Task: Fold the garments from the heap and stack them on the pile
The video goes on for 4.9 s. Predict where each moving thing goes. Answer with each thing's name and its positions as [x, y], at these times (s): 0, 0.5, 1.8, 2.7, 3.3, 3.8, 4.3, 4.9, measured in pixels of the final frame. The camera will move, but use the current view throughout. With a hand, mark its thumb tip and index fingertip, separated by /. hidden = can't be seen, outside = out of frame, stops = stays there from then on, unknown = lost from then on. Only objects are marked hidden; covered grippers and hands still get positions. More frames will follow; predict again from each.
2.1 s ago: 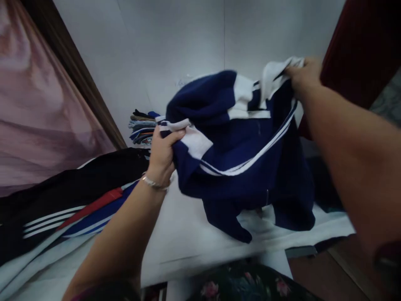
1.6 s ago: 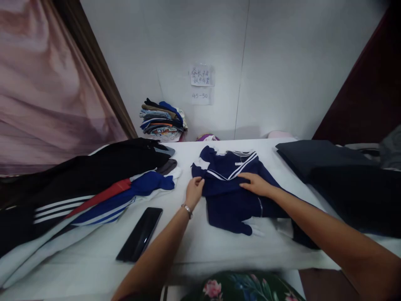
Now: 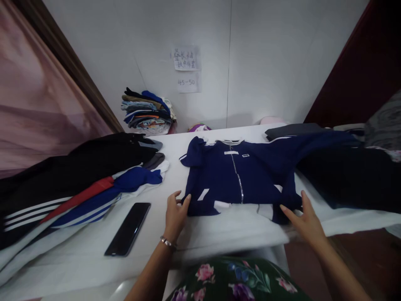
navy zip jacket with white trim: [239, 176] [241, 176] [236, 196] [236, 190] [234, 173] [232, 184] [229, 182] [229, 180]
left hand: [188, 195]/[181, 193] [190, 200]/[185, 183] [185, 153]/[183, 155] [196, 149]/[197, 147] [176, 109]/[176, 105] [200, 151]/[199, 145] [181, 196]/[182, 188] [176, 217]/[172, 201]

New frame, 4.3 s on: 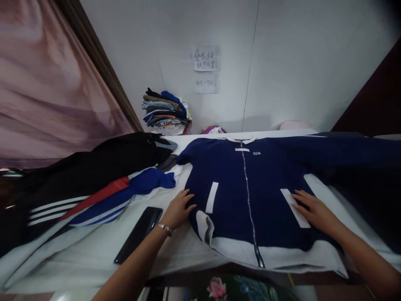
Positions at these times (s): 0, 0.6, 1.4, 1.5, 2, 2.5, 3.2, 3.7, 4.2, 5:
navy zip jacket with white trim: [248, 194] [250, 193] [253, 198] [253, 197] [250, 197] [252, 204] [248, 203] stops
left hand: [195, 204]/[196, 195] [189, 229]/[186, 209] [186, 246]/[180, 220] [192, 262]/[181, 225] [188, 261]/[186, 238] [176, 267]/[178, 234] [196, 209]/[192, 198] [187, 216]/[192, 210] [195, 221]/[196, 209] unknown
right hand: [293, 205]/[289, 196] [332, 233]/[334, 220] [371, 283]/[361, 236] [367, 281]/[358, 237] [358, 260]/[351, 232] [381, 278]/[367, 256] [327, 229]/[327, 214] [354, 244]/[347, 229] [310, 226]/[308, 210] [288, 181]/[292, 173]

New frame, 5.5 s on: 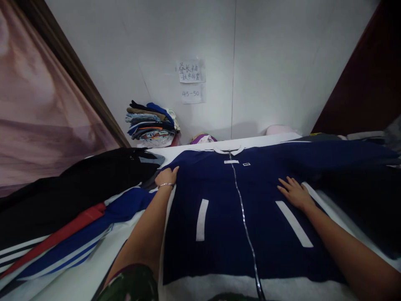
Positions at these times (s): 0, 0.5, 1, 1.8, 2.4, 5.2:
navy zip jacket with white trim: [243, 213] [245, 212] [246, 213] [247, 219] [245, 218] [250, 221]
left hand: [180, 167]/[174, 174] [203, 186]/[197, 177] [199, 270]/[201, 251] [177, 300]/[189, 298] [207, 232]/[203, 214] [215, 213]/[214, 204]
right hand: [281, 188]/[280, 180] [282, 186]/[284, 175] [282, 219]/[274, 208] [310, 279]/[301, 282] [282, 228]/[274, 212] [280, 177]/[273, 164]

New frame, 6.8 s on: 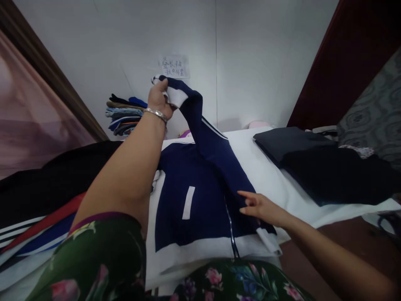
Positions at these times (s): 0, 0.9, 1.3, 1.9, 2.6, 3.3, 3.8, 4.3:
left hand: [169, 82]/[172, 78] [213, 113]/[214, 112] [261, 228]/[257, 214] [252, 217]/[245, 200] [247, 222]/[241, 201] [242, 225]/[240, 208] [243, 245]/[243, 227] [169, 182]/[169, 178]
right hand: [240, 210]/[236, 191] [237, 182]/[234, 178] [243, 182]/[240, 174] [247, 197]/[242, 185] [232, 178]/[235, 170] [249, 201]/[246, 190] [255, 241]/[246, 221] [253, 230]/[244, 209]

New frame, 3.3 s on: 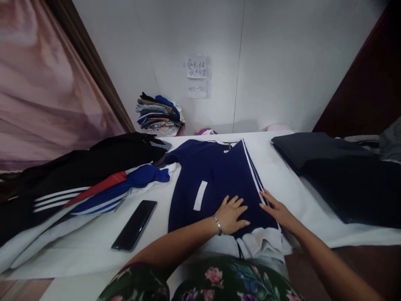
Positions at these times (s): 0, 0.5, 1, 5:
left hand: [250, 225]/[250, 208] [250, 244]/[252, 228] [184, 174]/[184, 171] [239, 199]/[238, 199]
right hand: [259, 203]/[258, 192] [263, 244]/[255, 222] [261, 232]/[254, 209] unknown

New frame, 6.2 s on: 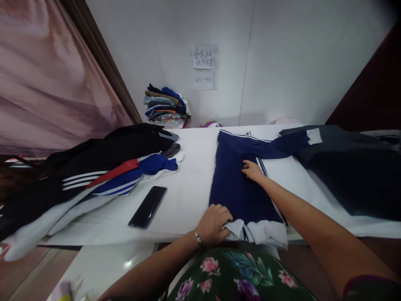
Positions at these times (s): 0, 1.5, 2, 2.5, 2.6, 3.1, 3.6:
navy zip jacket with white trim: [243, 184] [241, 188] [245, 180] [241, 184] [242, 184] [244, 184] [218, 180]
left hand: [232, 229]/[232, 222] [231, 197]/[226, 182] [233, 198]/[227, 182] [227, 189]/[230, 187] [221, 186]/[225, 180] [229, 193]/[229, 192] [192, 175]/[194, 168]
right hand: [241, 170]/[240, 161] [286, 141]/[288, 144] [257, 139]/[253, 139] [258, 193]/[239, 188] [260, 199]/[241, 194] [268, 187]/[271, 179] [241, 193]/[237, 185]

